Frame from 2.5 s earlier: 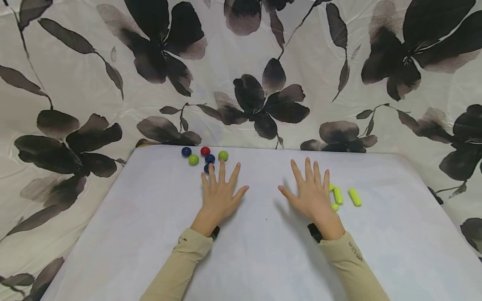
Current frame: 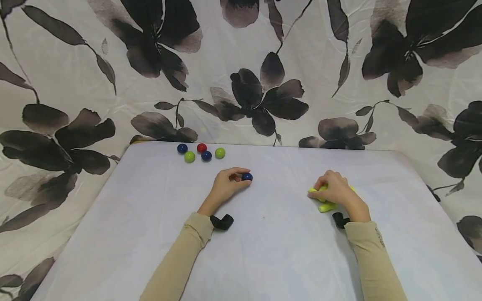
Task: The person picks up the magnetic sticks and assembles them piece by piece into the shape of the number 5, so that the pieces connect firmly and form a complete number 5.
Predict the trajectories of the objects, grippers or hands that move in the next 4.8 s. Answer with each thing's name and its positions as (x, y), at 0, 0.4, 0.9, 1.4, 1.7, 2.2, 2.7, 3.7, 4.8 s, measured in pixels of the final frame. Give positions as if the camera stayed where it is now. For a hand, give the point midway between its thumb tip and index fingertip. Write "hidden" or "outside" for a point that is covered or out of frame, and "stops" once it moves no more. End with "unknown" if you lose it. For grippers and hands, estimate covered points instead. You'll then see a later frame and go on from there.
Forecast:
yellow-green magnetic stick: (316, 195) (317, 182) (311, 153) (293, 141) (281, 155) (270, 169) (267, 174) (264, 180) (264, 181)
right hand: (305, 192) (307, 181) (300, 150) (281, 139) (269, 152) (258, 167) (256, 173) (253, 179) (254, 180)

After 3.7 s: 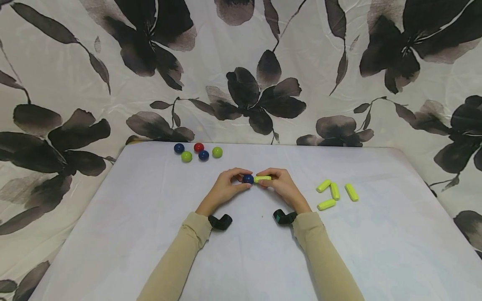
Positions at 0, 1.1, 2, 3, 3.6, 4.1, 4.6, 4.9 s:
green magnetic ball: (217, 152) (217, 152) (217, 152) (217, 152) (217, 154) (235, 153) (263, 140) (278, 139)
right hand: (251, 178) (252, 179) (252, 179) (229, 141) (213, 156) (228, 155) (251, 141) (268, 137)

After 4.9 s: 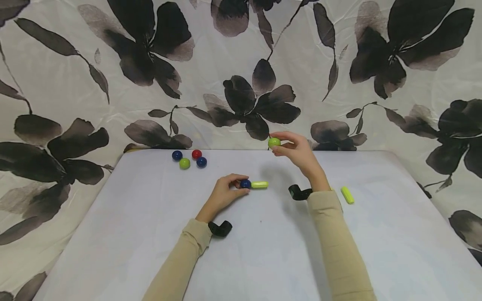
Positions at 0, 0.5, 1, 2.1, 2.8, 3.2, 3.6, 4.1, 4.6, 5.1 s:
green magnetic ball: (274, 144) (278, 166) (275, 178) (273, 184) stops
right hand: (264, 142) (268, 164) (264, 175) (262, 183) (262, 184) (262, 183) (262, 183) (269, 174) (303, 170) (311, 191)

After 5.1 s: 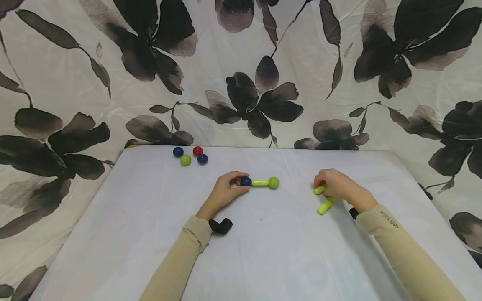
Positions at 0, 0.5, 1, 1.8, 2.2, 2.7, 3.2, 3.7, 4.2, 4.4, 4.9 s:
yellow-green magnetic stick: (320, 189) (319, 188) (317, 174) (277, 156) (253, 182) (245, 196) stops
right hand: (312, 190) (310, 189) (306, 175) (268, 156) (245, 176) (238, 190) (238, 189) (240, 179) (222, 150) (213, 147) (199, 160)

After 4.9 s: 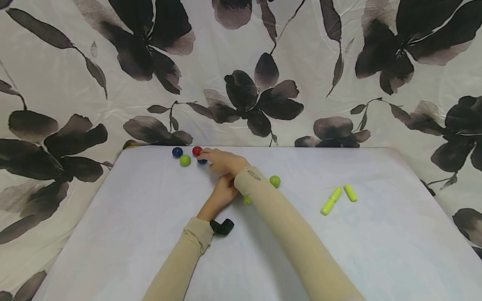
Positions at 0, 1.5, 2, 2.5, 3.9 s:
blue magnetic ball: (202, 159) (230, 152) (248, 145) (259, 161) (248, 212)
right hand: (198, 160) (218, 155) (237, 145) (248, 162) (237, 206)

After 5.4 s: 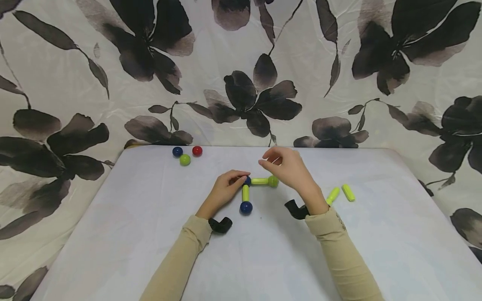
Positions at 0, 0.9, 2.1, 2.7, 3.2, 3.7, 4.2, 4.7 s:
blue magnetic ball: (246, 181) (247, 181) (244, 170) stops
yellow-green magnetic stick: (260, 181) (260, 181) (258, 172) (258, 168) stops
green magnetic ball: (273, 181) (273, 180) (272, 171) (271, 168) stops
yellow-green magnetic stick: (246, 193) (246, 193) (245, 181) stops
blue magnetic ball: (246, 208) (246, 208) (244, 194) stops
left hand: (240, 175) (240, 175) (241, 166) stops
right hand: (255, 161) (263, 179) (263, 169) (265, 163) (287, 156) (316, 189) (320, 206) (314, 205)

